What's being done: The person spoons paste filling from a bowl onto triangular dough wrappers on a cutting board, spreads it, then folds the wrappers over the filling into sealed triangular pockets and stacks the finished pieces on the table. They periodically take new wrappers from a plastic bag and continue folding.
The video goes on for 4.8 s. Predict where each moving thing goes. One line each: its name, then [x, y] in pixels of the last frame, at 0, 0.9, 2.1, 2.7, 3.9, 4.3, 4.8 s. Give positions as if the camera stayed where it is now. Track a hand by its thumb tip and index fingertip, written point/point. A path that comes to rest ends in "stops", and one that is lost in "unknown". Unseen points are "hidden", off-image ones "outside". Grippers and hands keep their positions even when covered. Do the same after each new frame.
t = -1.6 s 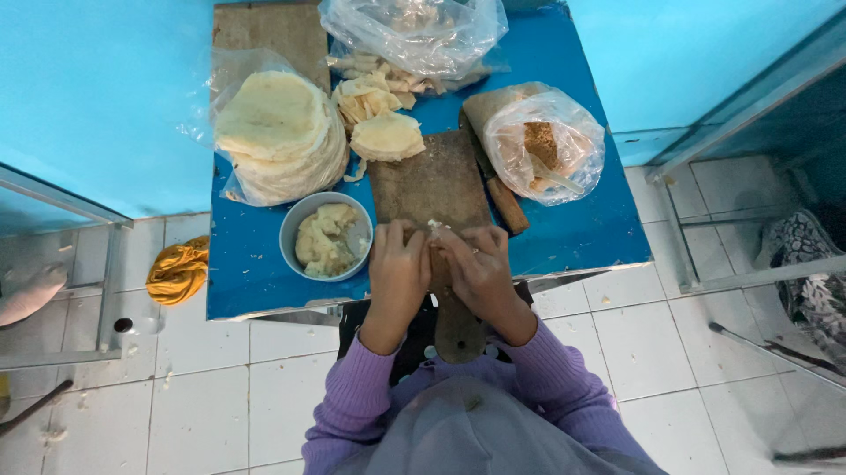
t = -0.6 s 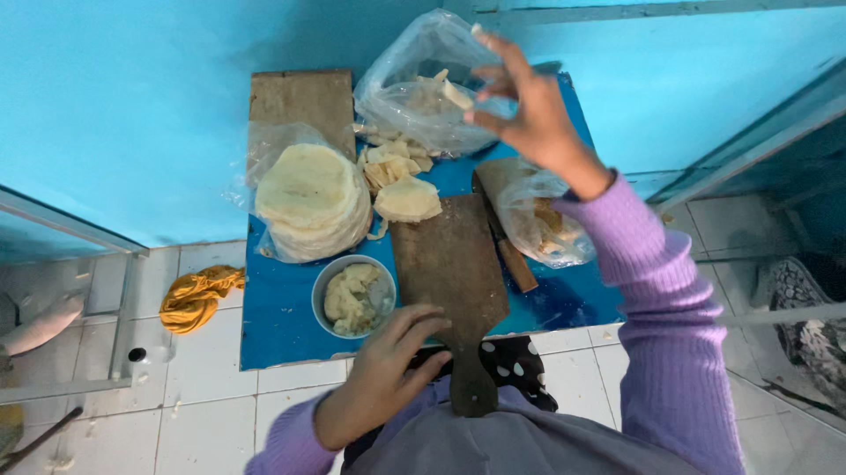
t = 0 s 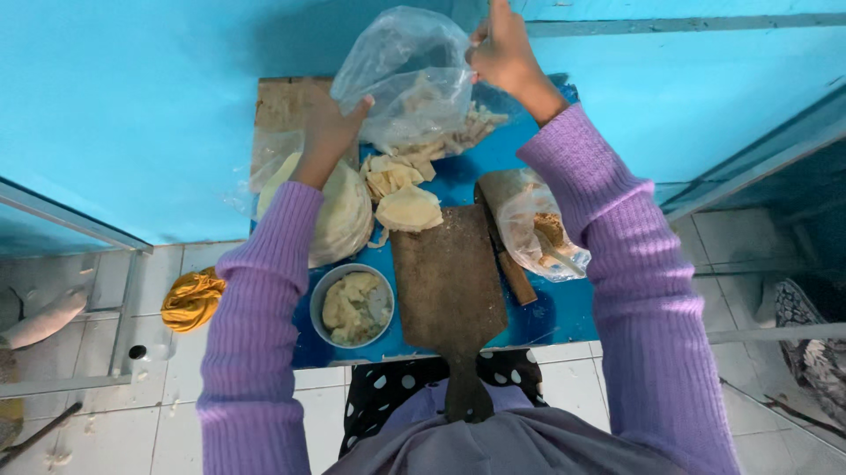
small rolled dough piece: [430, 87] [389, 64] [389, 64] [389, 64] hidden hidden hidden
clear plastic bag of rolled pieces: [414, 86] [437, 87] [441, 99] [463, 89] [462, 103] stops
left hand: [383, 80]/[303, 50] [378, 54]/[357, 68] [400, 76]/[391, 53] [411, 54]/[394, 41] [420, 102]/[431, 90] [418, 121]/[429, 115] [406, 112]/[417, 103]
right hand: [460, 44]/outside [516, 39]/outside [471, 132]/[466, 122] [512, 119]/[509, 113] [463, 75]/[452, 41] [449, 116]/[432, 73] [514, 139]/[493, 67]

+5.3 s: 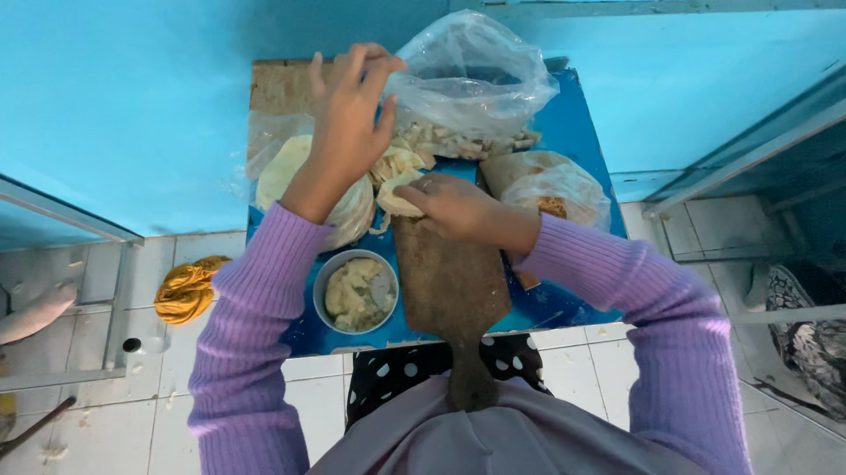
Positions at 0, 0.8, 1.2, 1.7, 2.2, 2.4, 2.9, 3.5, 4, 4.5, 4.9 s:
stack of triangular wrappers: [400, 195] [429, 238] [433, 295] [432, 302] [433, 307] [430, 306] [432, 307] [429, 320] [430, 324] [430, 316] [428, 317]
triangular dough wrapper: hidden hidden hidden hidden hidden hidden hidden [497, 249] [457, 212] [463, 225] [463, 225]
left hand: [391, 101]/[400, 67] [412, 276]/[418, 244] [414, 293]/[414, 259] [414, 303]/[409, 269] [415, 304]/[410, 272] [414, 305]/[411, 274] [452, 333]/[410, 278] [423, 342]/[407, 285] [422, 347]/[409, 288] [431, 334]/[411, 285] [428, 335]/[409, 286]
right hand: [422, 224]/[399, 185] [439, 262]/[427, 201] [452, 333]/[454, 300] [448, 331]/[455, 305] [443, 337]/[454, 311] [447, 331]/[456, 306] [454, 322]/[472, 284] [523, 237]/[541, 211] [464, 224]/[463, 198] [463, 333]/[463, 301] [459, 330]/[468, 304]

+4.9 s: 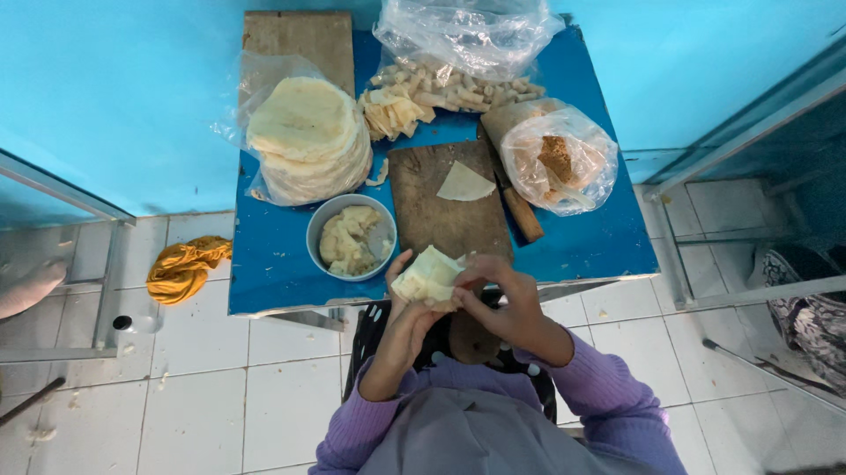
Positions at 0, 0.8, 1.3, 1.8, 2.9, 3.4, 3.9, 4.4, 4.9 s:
triangular dough wrapper: hidden [487, 227] [463, 156] [460, 186] [464, 191] [464, 191] hidden hidden hidden
triangular dough wrapper: hidden hidden hidden hidden [455, 275] [489, 167] [464, 191] stops
left hand: [427, 300]/[408, 252] [431, 289]/[411, 259] [434, 292]/[416, 263] [438, 295]/[419, 265] [425, 284]/[422, 255] [416, 290]/[413, 260] [421, 295]/[417, 264] [412, 292]/[426, 264] [418, 296]/[423, 267]
right hand: [458, 293]/[468, 265] [497, 214]/[482, 186] [482, 170]/[476, 139] [477, 202]/[463, 180] [473, 276]/[475, 240] [493, 183]/[502, 154] [474, 214]/[471, 191] [448, 316]/[447, 279] [453, 306]/[450, 284]

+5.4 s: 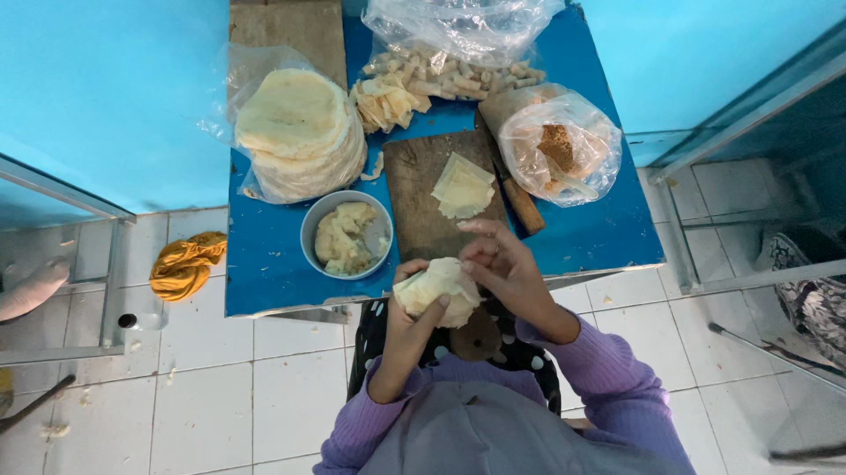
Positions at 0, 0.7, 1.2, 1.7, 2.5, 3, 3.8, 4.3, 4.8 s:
triangular dough wrapper: [451, 280] [478, 250] [463, 195] [470, 205] [466, 205] [466, 205] hidden hidden hidden
triangular dough wrapper: hidden hidden hidden hidden [469, 277] [498, 190] [469, 216] stops
left hand: [445, 297]/[430, 267] [431, 305]/[423, 268] [426, 307]/[418, 270] [429, 304]/[419, 270] [435, 301]/[426, 275] [428, 300]/[421, 275] [429, 300]/[422, 274] [432, 301]/[425, 274] [422, 303]/[422, 265]
right hand: [462, 268]/[462, 229] [491, 243]/[490, 205] [477, 204]/[470, 185] [479, 236]/[473, 213] [479, 258]/[470, 232] [501, 204]/[518, 180] [497, 216]/[490, 188] [472, 197]/[468, 161] [441, 313]/[442, 279]

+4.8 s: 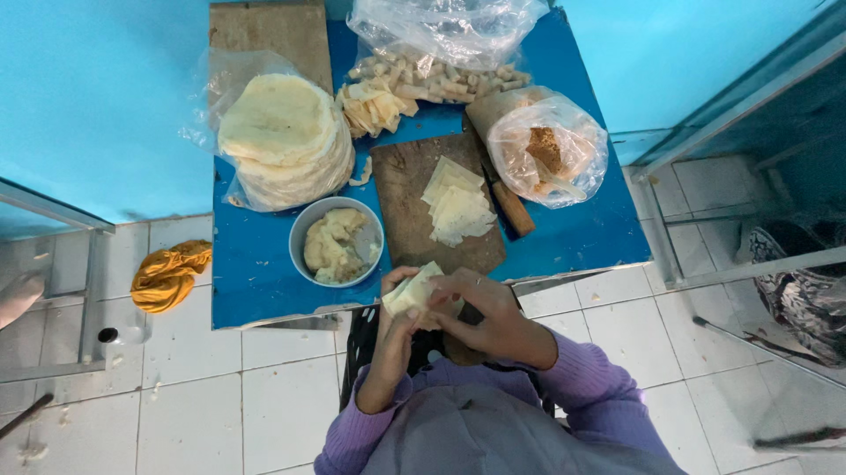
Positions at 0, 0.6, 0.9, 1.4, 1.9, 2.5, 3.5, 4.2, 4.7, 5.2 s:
stack of triangular wrappers: [416, 296] [416, 298] [409, 298] [414, 298] [414, 303] [407, 315] [417, 301] [417, 307] stops
triangular dough wrapper: hidden hidden hidden hidden hidden [481, 200] [462, 228] stops
triangular dough wrapper: hidden hidden hidden hidden hidden hidden hidden hidden [447, 286] [480, 207]
left hand: [414, 308]/[413, 269] [428, 308]/[413, 272] [426, 299]/[411, 277] [444, 317]/[419, 277] [427, 308]/[416, 280] [406, 317]/[408, 281] [427, 310]/[419, 278] [429, 316]/[417, 288] [423, 314]/[417, 286] [417, 307]/[410, 283]
right hand: [434, 317]/[433, 283] [445, 297]/[445, 255] [440, 313]/[445, 261] [446, 305]/[448, 254] [442, 304]/[449, 252] [490, 205]/[508, 166] [441, 320]/[448, 293] [440, 318]/[465, 265] [456, 312]/[475, 246] [491, 223]/[500, 201]

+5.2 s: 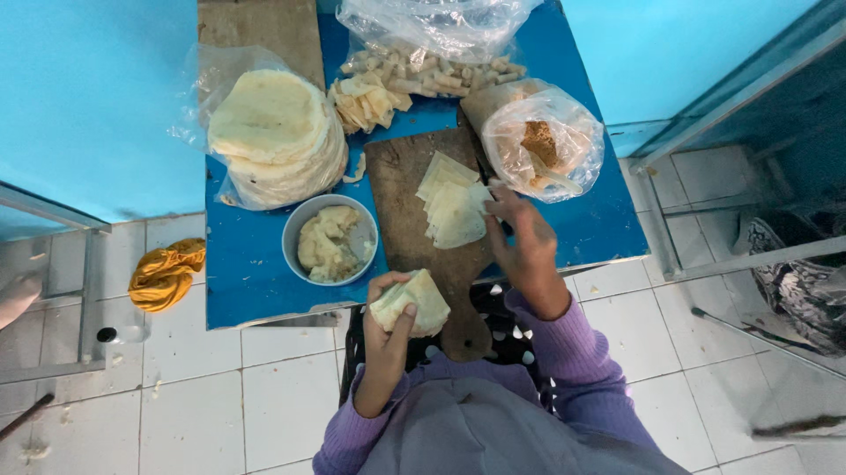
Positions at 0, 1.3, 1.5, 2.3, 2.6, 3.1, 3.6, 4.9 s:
triangular dough wrapper: [476, 202] [460, 230] [460, 230] [460, 230] [460, 230] hidden hidden hidden
triangular dough wrapper: hidden hidden hidden [437, 291] [464, 263] [458, 242] stops
left hand: [414, 303]/[407, 279] [416, 305]/[413, 278] [412, 304]/[412, 278] [425, 302]/[412, 276] [406, 304]/[396, 280] [402, 303]/[389, 278] [403, 301]/[390, 276] [426, 305]/[411, 271]
right hand: [487, 218]/[496, 196] [439, 304]/[445, 265] [437, 307]/[442, 261] [448, 292]/[457, 251] [492, 256]/[502, 225] [470, 251]/[475, 234] [465, 265]/[473, 246] [458, 287]/[468, 252]

